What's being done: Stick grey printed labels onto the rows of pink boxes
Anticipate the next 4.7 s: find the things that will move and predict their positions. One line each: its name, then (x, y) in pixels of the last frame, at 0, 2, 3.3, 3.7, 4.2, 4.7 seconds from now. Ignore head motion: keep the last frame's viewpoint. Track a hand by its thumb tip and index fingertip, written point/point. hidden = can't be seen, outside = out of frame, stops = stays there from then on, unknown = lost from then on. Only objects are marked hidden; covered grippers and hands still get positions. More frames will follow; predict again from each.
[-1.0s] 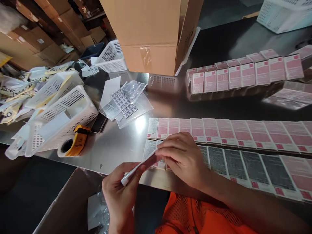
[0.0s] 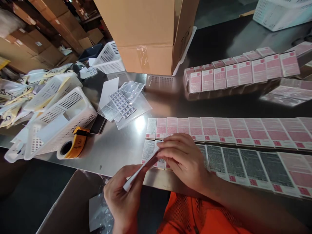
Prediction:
small white label backing sheet: (142, 169) (139, 170) (167, 158) (166, 157) (164, 157) (163, 158)
left hand: (144, 170)/(140, 168) (126, 128)/(130, 138) (159, 129)/(158, 138) stops
right hand: (164, 150)/(159, 155) (167, 127)/(176, 117) (163, 115)/(166, 119) stops

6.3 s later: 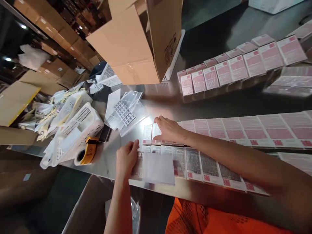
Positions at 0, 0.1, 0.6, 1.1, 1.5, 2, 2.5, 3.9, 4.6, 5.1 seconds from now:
small white label backing sheet: (156, 168) (156, 168) (150, 172) (137, 179) (144, 177) (148, 176) (150, 171) (166, 188) (96, 221) (96, 221)
grey printed label: hidden hidden hidden hidden hidden hidden hidden (139, 190) (147, 181) (152, 176)
left hand: (138, 141)/(139, 150) (136, 142)/(139, 151) (141, 176)/(136, 158) unknown
right hand: (154, 140)/(154, 126) (152, 144)/(152, 130) (144, 166)/(141, 167) (133, 171)/(126, 175) (139, 170)/(130, 179) (142, 170)/(133, 178) (142, 168)/(135, 171) (147, 194)/(146, 196) unknown

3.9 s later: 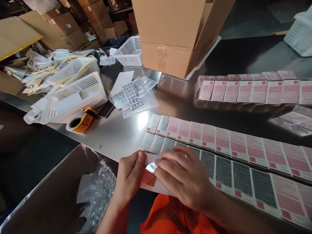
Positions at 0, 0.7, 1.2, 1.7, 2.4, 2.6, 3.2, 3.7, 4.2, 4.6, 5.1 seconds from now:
small white label backing sheet: (154, 177) (75, 187) (75, 187) hidden hidden hidden hidden hidden hidden hidden hidden
grey printed label: (152, 167) (156, 162) (158, 159) (177, 135) (175, 109) (179, 111) (175, 120) stops

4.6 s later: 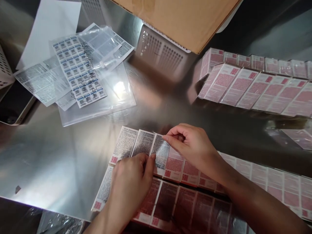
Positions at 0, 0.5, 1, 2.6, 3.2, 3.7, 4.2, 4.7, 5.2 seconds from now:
large sheet of grey labels: (39, 81) (39, 81) (39, 81) outside (47, 231) outside outside outside outside
grey printed label: (160, 152) (162, 152) (172, 156) (172, 205) stops
right hand: (165, 136)/(167, 140) (167, 137)/(172, 131) (165, 143)/(173, 126) unknown

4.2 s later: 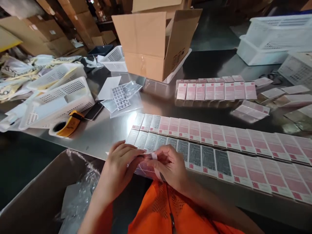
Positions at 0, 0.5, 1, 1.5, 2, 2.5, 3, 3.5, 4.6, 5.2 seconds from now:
large sheet of grey labels: (145, 166) (143, 170) (150, 168) (150, 167) (152, 166) (152, 166) (144, 171) (124, 170) (143, 139) (143, 139)
grey printed label: hidden hidden hidden hidden hidden hidden hidden hidden (165, 117) (166, 124)
left hand: (139, 159)/(145, 153) (137, 161)/(144, 160) (144, 159)/(151, 157) (144, 158)/(150, 155) (145, 158)/(151, 157) (147, 158)/(152, 156) (146, 155)/(148, 158) (128, 145)/(128, 148) (161, 121)/(158, 129) (162, 125)/(159, 133)
right hand: (149, 163)/(155, 155) (149, 160)/(147, 158) (158, 155)/(153, 150) (155, 155)/(154, 154) (155, 153)/(154, 152) (157, 154)/(155, 152) (152, 159)/(149, 162) (148, 189)/(148, 193) (167, 111)/(172, 112) (171, 117)/(172, 119)

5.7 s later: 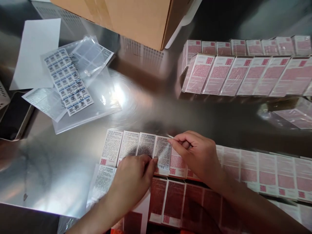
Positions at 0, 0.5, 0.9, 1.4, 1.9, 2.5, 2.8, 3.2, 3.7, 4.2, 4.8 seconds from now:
large sheet of grey labels: (119, 198) (119, 198) (120, 196) (123, 198) (129, 214) outside outside hidden hidden hidden hidden
left hand: (155, 158)/(148, 176) (155, 158)/(147, 176) (156, 157)/(148, 175) (156, 158)/(149, 175) (158, 157)/(150, 176) (161, 164)/(144, 181) (130, 200)/(115, 223) unknown
right hand: (171, 138)/(174, 144) (171, 139)/(174, 143) (171, 138)/(174, 144) (172, 139)/(183, 132) (166, 151)/(175, 134) (229, 193)/(253, 170) (165, 210)/(160, 191) outside unknown

